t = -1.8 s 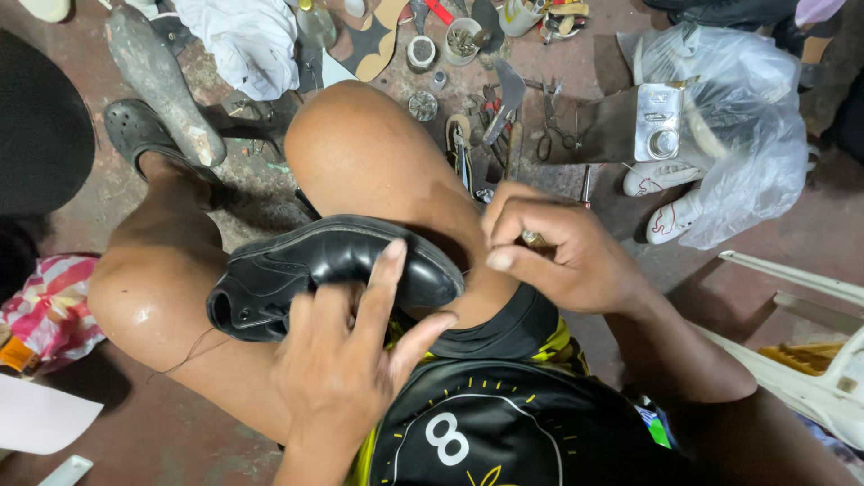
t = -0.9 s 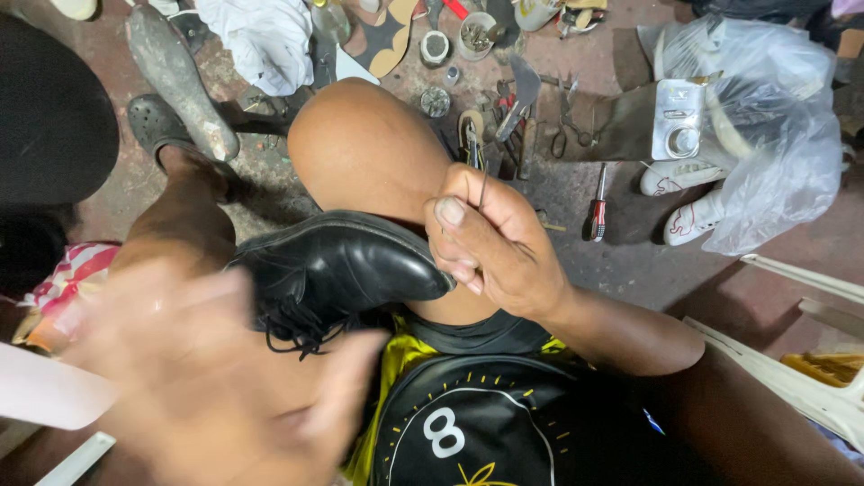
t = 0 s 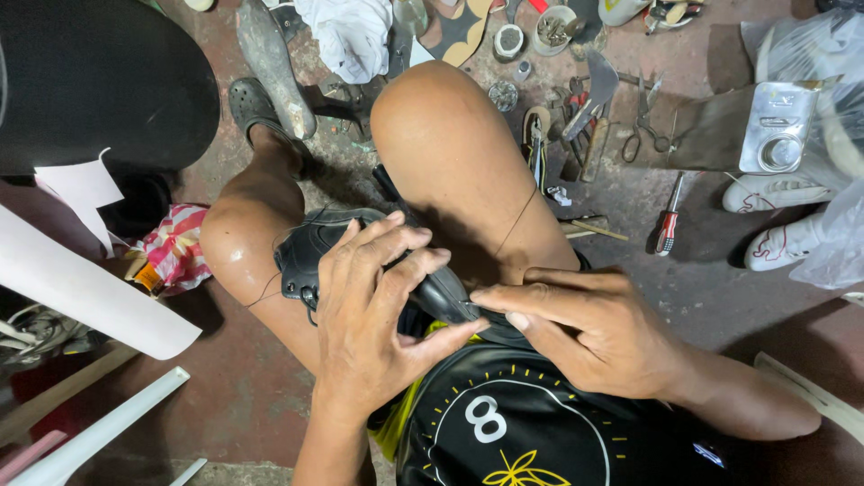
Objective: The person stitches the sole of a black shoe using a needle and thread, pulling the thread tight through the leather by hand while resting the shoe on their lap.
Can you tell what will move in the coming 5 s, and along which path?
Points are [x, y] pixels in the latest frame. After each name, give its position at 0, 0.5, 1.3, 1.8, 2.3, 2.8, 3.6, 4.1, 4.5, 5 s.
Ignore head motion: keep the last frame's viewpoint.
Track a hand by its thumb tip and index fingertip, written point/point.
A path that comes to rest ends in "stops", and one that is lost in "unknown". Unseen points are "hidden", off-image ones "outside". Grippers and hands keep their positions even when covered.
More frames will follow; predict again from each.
black leather shoe: [337, 259] [344, 251] [338, 253] [333, 250] [329, 253] [358, 262] [339, 279] [375, 257] [354, 263] [353, 277]
stitching awl with golden handle: [506, 309] [517, 296] [503, 278] [497, 262] [477, 264] [468, 262] [535, 259] stops
black stitching thread: [262, 293] [262, 293] [262, 293] [262, 293] [262, 293] [262, 293] [281, 319] [283, 309] [249, 330] [244, 342]
left hand: [481, 329]/[436, 258] [481, 307]/[444, 239] [476, 296]/[449, 226] [467, 293]/[444, 218] [462, 286]/[438, 211] [261, 316]/[188, 290] [277, 359]/[242, 338] [312, 349]/[300, 345] [329, 334]/[343, 336] [369, 336]/[368, 317]
right hand: [521, 317]/[488, 290] [535, 307]/[491, 270] [535, 308]/[499, 268] [529, 276]/[493, 263] [484, 265]/[476, 250] [474, 261]/[479, 252] [356, 367]/[301, 349] [352, 335]/[361, 327] [344, 355]/[357, 345] [350, 390]/[345, 373]

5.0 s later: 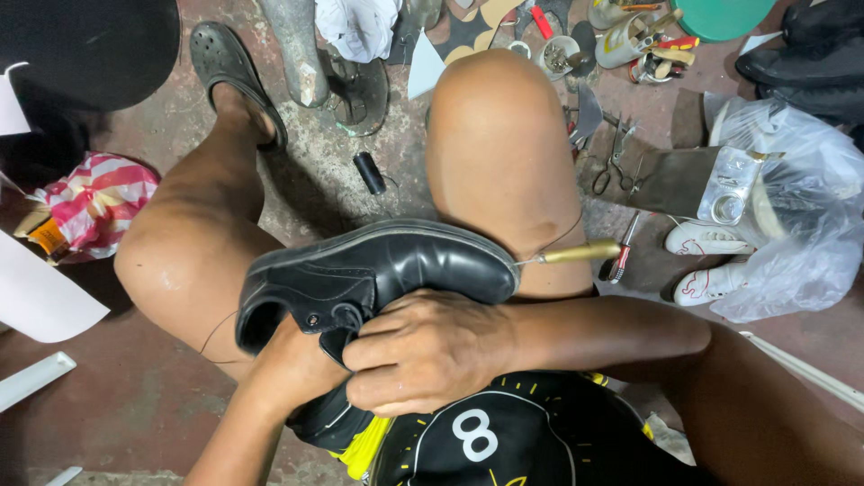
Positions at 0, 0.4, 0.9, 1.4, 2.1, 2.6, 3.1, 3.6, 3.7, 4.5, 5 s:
black leather shoe: [371, 277] [374, 271] [368, 273] [364, 270] [366, 272] [360, 272] [366, 272] [404, 265] [404, 265] [395, 276] [402, 272]
stitching awl with golden handle: [574, 252] [556, 259] [535, 267] [513, 269] [522, 264] [543, 249] [618, 234] [635, 263] [634, 270] [582, 307] [633, 265]
black stitching thread: [213, 337] [212, 329] [209, 329] [206, 325] [204, 317] [205, 310] [221, 281] [268, 248] [274, 251] [265, 272] [268, 269]
left hand: [367, 340]/[367, 319] [369, 327]/[376, 310] [367, 330]/[375, 310] [360, 329]/[368, 308] [349, 326]/[355, 303] [344, 330]/[351, 308] [355, 327]/[362, 299] [359, 338]/[333, 299] [465, 358]/[434, 313] [525, 274]/[518, 266] [547, 312]/[582, 227]
right hand: [377, 410]/[376, 392] [494, 315]/[484, 249] [555, 279]/[548, 269] [538, 287]/[519, 267] [544, 289]/[521, 255] [525, 279]/[556, 241] [558, 263]/[634, 226] [585, 299]/[651, 267] [584, 305]/[648, 272] [534, 328]/[539, 319] [606, 281]/[599, 290]

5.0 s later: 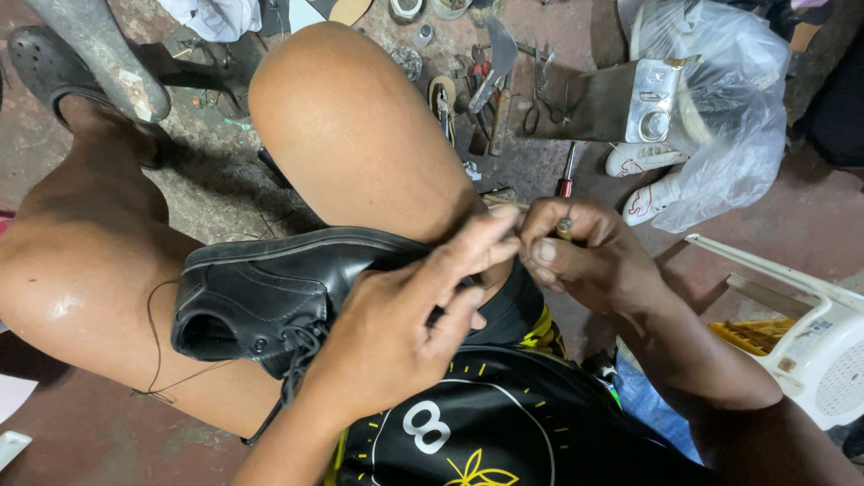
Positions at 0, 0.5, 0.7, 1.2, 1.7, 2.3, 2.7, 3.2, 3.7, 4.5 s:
black leather shoe: [313, 288] [319, 288] [322, 289] [326, 289] [332, 287] [353, 271] [337, 246] [301, 263] [317, 254] [311, 273]
stitching awl with golden handle: [563, 228] [525, 285] [568, 180] [553, 240] [538, 304] [517, 262] [498, 223] [481, 234] [478, 214] [542, 257]
black stitching thread: [151, 321] [154, 322] [159, 324] [154, 321] [166, 324] [181, 325] [154, 312] [157, 355] [133, 341] [123, 353]
left hand: [476, 299]/[490, 205] [506, 344]/[497, 200] [519, 337]/[488, 189] [524, 339]/[495, 197] [528, 320]/[503, 188] [280, 365]/[230, 351] [144, 379]/[180, 374] [71, 369]/[44, 396] [88, 410]/[86, 392] [260, 320]/[264, 307]
right hand: [541, 248]/[537, 258] [502, 286]/[497, 275] [561, 165]/[564, 170] [709, 86]/[702, 105] [518, 327]/[501, 276] [467, 300]/[473, 233] [447, 259]/[450, 188] [421, 268]/[437, 211] [431, 256]/[436, 194] [505, 323]/[485, 179]

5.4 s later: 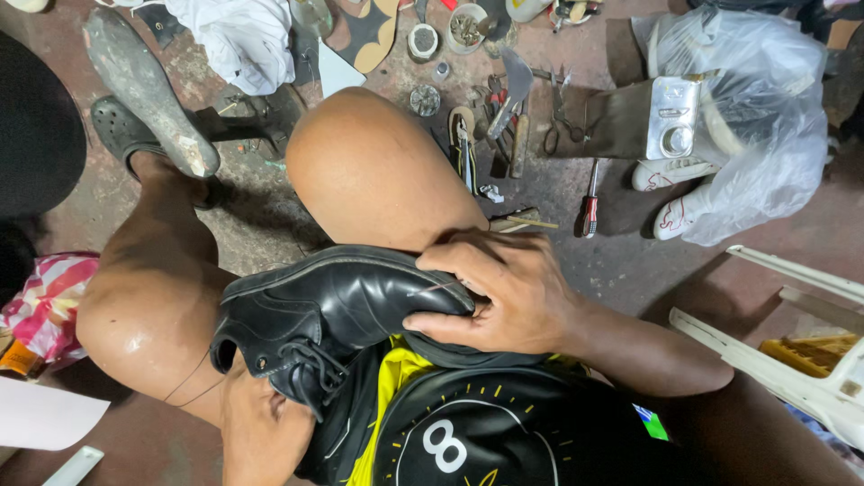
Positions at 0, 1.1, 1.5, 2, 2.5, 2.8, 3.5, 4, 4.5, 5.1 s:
black leather shoe: [335, 308] [325, 314] [312, 319] [338, 318] [338, 313] [353, 302] [341, 312] [340, 315] stops
stitching awl with golden handle: [452, 283] [443, 259] [439, 250] [479, 271] [471, 267] [476, 249] [487, 294] [479, 303] [471, 311] [451, 299]
black stitching thread: [189, 378] [176, 380] [178, 392] [185, 368] [177, 377] stops
left hand: [307, 377]/[313, 344] [459, 330]/[413, 267] [449, 326]/[404, 265] [249, 432]/[216, 392] [318, 393]/[321, 298] [340, 390]/[333, 283] [344, 376]/[329, 279] [356, 386]/[337, 290] [362, 390]/[340, 299] [374, 402]/[348, 320]
right hand: [415, 325]/[427, 260] [478, 274]/[491, 292] [412, 249]/[437, 261] [451, 252]/[460, 257] [431, 260]/[446, 264] [453, 248]/[449, 245] [518, 307]/[488, 288] [508, 329]/[470, 310] [526, 340]/[471, 304] [533, 308]/[480, 277]

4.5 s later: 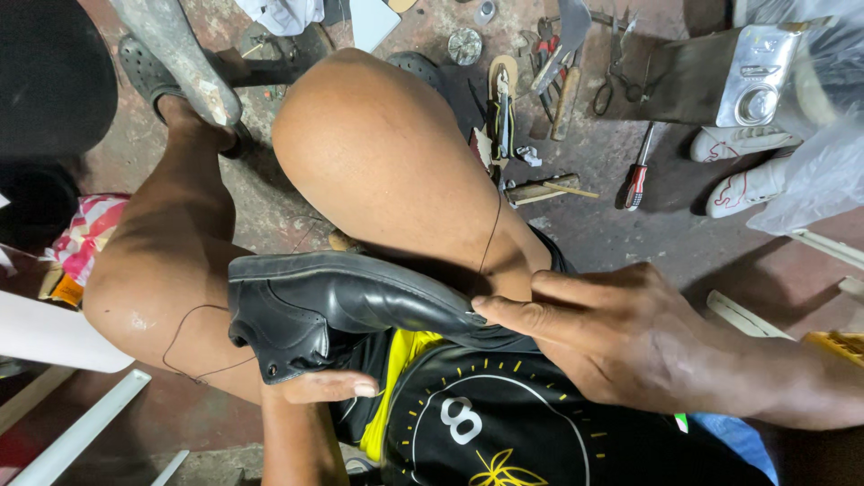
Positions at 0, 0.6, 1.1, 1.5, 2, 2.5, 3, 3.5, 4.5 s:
black leather shoe: [340, 297] [340, 300] [323, 304] [316, 303] [322, 309] [320, 307] [327, 313] [378, 303] [343, 306]
stitching awl with golden handle: [483, 319] [462, 307] [441, 296] [432, 311] [432, 314] [432, 318] [528, 301] stops
black stitching thread: [175, 335] [175, 335] [175, 335] [175, 335] [175, 335] [175, 335] [206, 332] [245, 354] [165, 382]
left hand: [364, 378]/[345, 282] [377, 390]/[352, 304] [414, 326]/[406, 295] [415, 316]/[406, 296] [380, 359]/[370, 287] [346, 347]/[345, 285] [200, 422]/[252, 339] [211, 424]/[207, 420] [319, 429]/[321, 420]
right hand: [543, 345]/[485, 304] [554, 315]/[496, 276] [509, 324]/[460, 295] [514, 344]/[462, 301] [461, 311]/[454, 303] [470, 326]/[454, 303] [337, 411]/[335, 382] [421, 330]/[427, 332] [385, 363]/[374, 371]

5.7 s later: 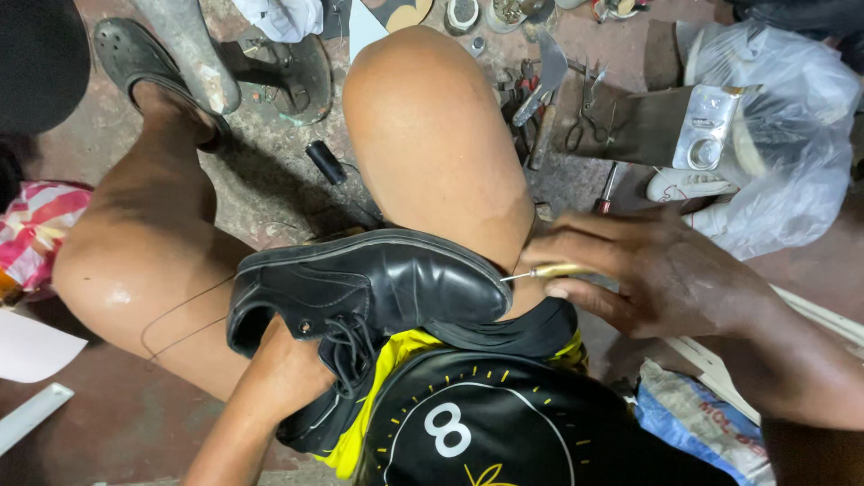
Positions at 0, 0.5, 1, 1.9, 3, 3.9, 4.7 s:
stitching awl with golden handle: [564, 271] [505, 293] [475, 299] [490, 304] [662, 237] [592, 309] [612, 284]
black stitching thread: [173, 311] [162, 320] [161, 321] [171, 313] [182, 290] [219, 285] [209, 287]
left hand: [356, 340]/[362, 308] [373, 357]/[385, 330] [371, 357]/[383, 327] [365, 356]/[375, 322] [292, 354]/[296, 323] [503, 293]/[494, 286] [503, 319]/[527, 244]
right hand: [547, 295]/[526, 251] [553, 319]/[531, 296] [513, 323]/[491, 291] [526, 325]/[498, 291] [592, 271]/[663, 234] [584, 362]/[575, 311] [585, 306]/[581, 307]

